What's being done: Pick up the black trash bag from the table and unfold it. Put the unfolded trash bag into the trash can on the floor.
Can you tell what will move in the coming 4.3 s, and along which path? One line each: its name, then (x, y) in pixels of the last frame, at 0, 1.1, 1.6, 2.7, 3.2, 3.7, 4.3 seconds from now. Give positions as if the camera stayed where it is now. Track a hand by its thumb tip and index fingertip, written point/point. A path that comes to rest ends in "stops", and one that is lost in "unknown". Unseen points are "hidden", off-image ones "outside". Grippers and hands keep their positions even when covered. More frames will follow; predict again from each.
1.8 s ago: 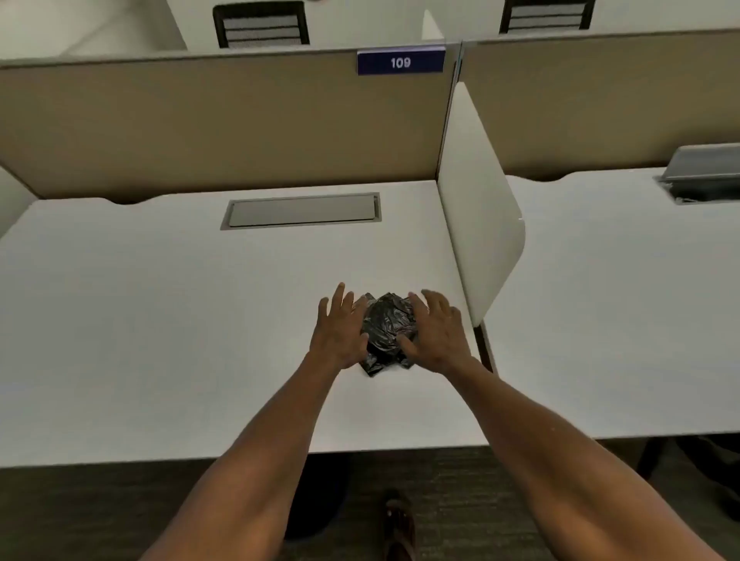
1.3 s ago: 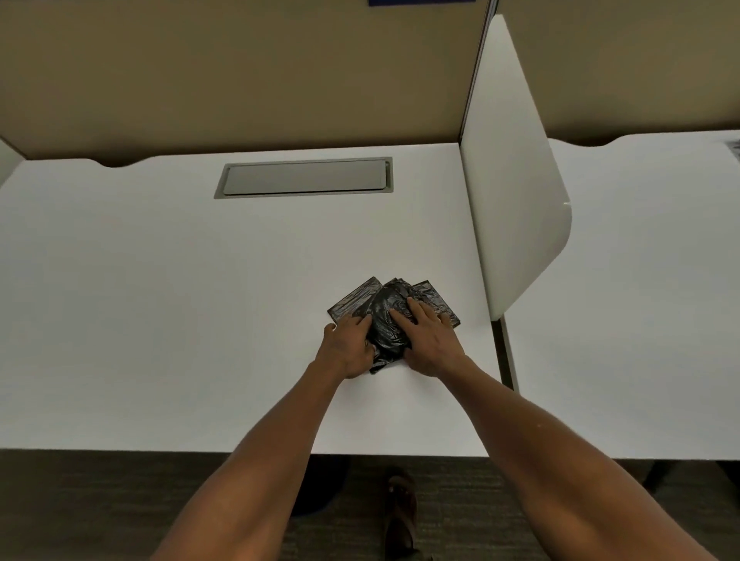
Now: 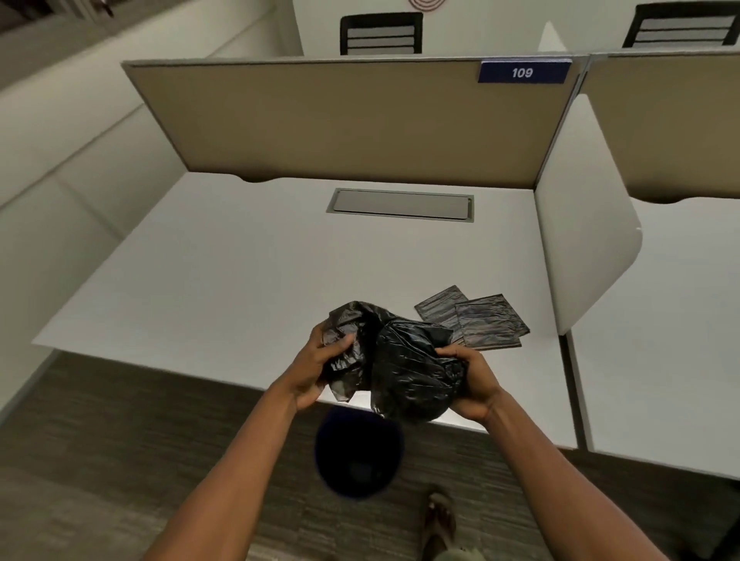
black trash bag: (393, 361) (238, 442) (183, 514) outside (245, 517) outside (226, 548)
left hand: (356, 339)/(353, 324) (97, 405)/(138, 385) (188, 494)/(221, 437) (196, 441)/(201, 409) (151, 456)/(155, 429) (181, 466)/(195, 463) (149, 460)/(152, 494)
right hand: (433, 353)/(410, 351) (412, 483)/(403, 472) (209, 451)/(204, 423) (175, 519)/(203, 499) (300, 438)/(274, 431) (316, 461)/(291, 446) (315, 452)/(307, 443)

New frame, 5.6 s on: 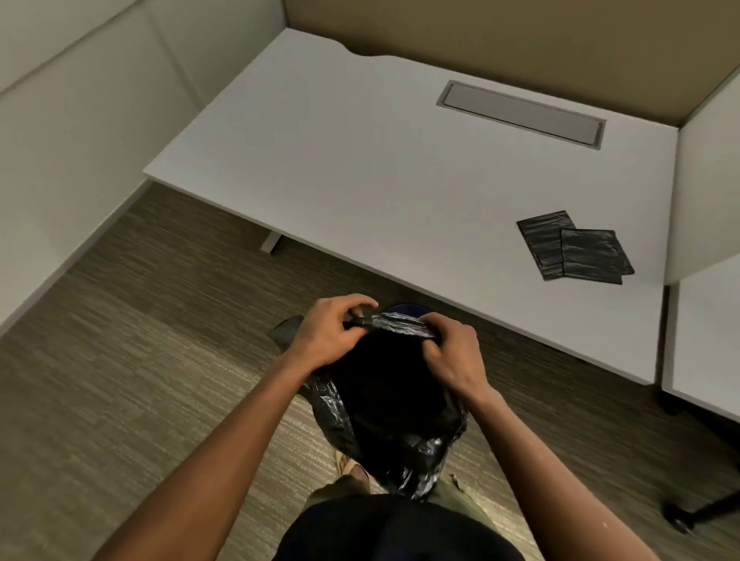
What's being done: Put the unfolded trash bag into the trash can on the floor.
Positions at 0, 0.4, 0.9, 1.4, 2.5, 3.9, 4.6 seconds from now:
black trash bag: (387, 399) (404, 398) (428, 373) (415, 342) (409, 332) stops
left hand: (370, 328)/(377, 303) (323, 359)/(322, 357) (345, 318)/(353, 313) (351, 339)/(344, 309) (360, 315)/(361, 313) (363, 310)/(366, 316) (362, 316)/(355, 327)
right hand: (428, 341)/(412, 326) (450, 337)/(437, 325) (473, 309)/(465, 302) (447, 300)/(451, 326) (446, 312)/(449, 319) (437, 299)/(438, 309) (432, 303)/(432, 311)

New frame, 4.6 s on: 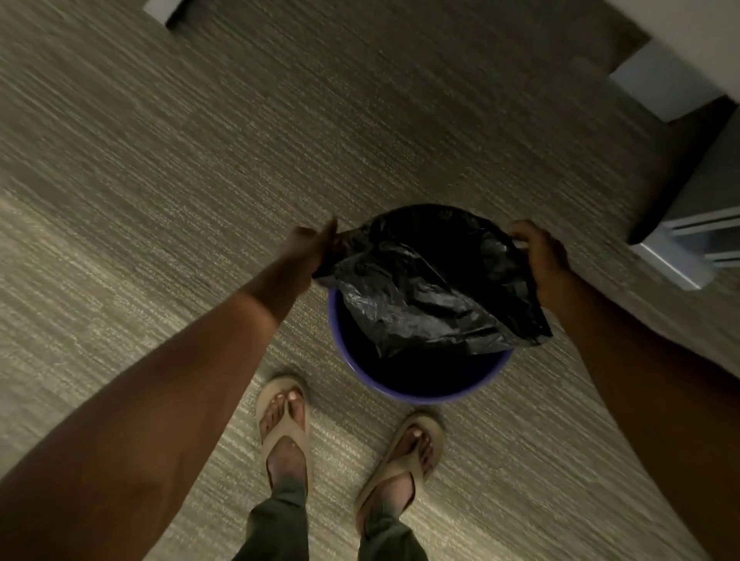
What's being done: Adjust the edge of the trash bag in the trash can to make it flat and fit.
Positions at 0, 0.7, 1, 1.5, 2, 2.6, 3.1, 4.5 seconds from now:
black trash bag: (430, 281) (435, 297) (426, 304) (426, 302) (428, 300) (432, 301) (427, 301) (434, 302)
left hand: (334, 217)/(318, 238) (348, 403)/(363, 377) (327, 405)/(344, 385) (337, 399)/(358, 373) (365, 290)/(337, 261) (365, 275)/(340, 249) (382, 257)/(369, 211) (434, 262)/(433, 250)
right hand: (509, 224)/(503, 241) (512, 386)/(505, 372) (500, 411)/(489, 399) (492, 416)/(482, 382) (499, 315)/(511, 311) (537, 283)/(527, 272) (514, 252)/(534, 237) (412, 425)/(413, 371)

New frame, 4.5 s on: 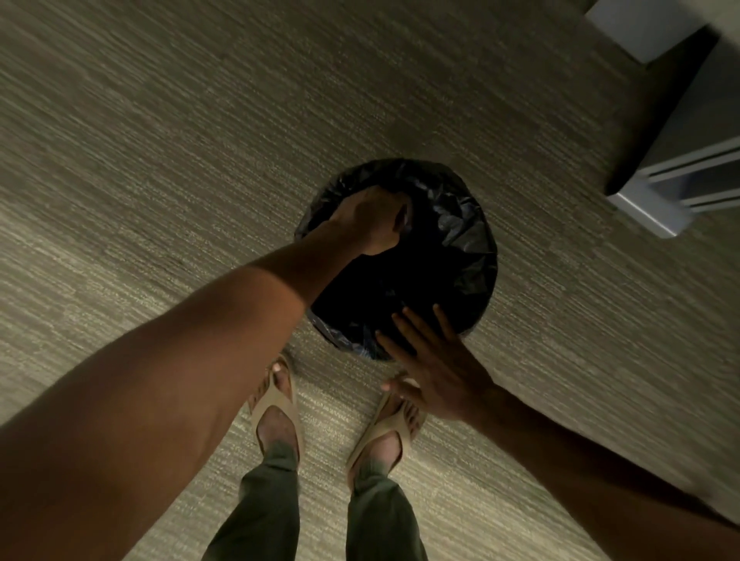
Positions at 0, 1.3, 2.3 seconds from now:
black trash bag: (402, 261) (395, 263) (137, 165)
round blue trash can: (400, 261) (396, 264) (144, 168)
left hand: (399, 219)/(399, 209) (303, 281)/(300, 270) (38, 214)/(34, 214)
right hand: (384, 382)/(385, 331) (483, 306)/(478, 294) (254, 185)/(250, 186)

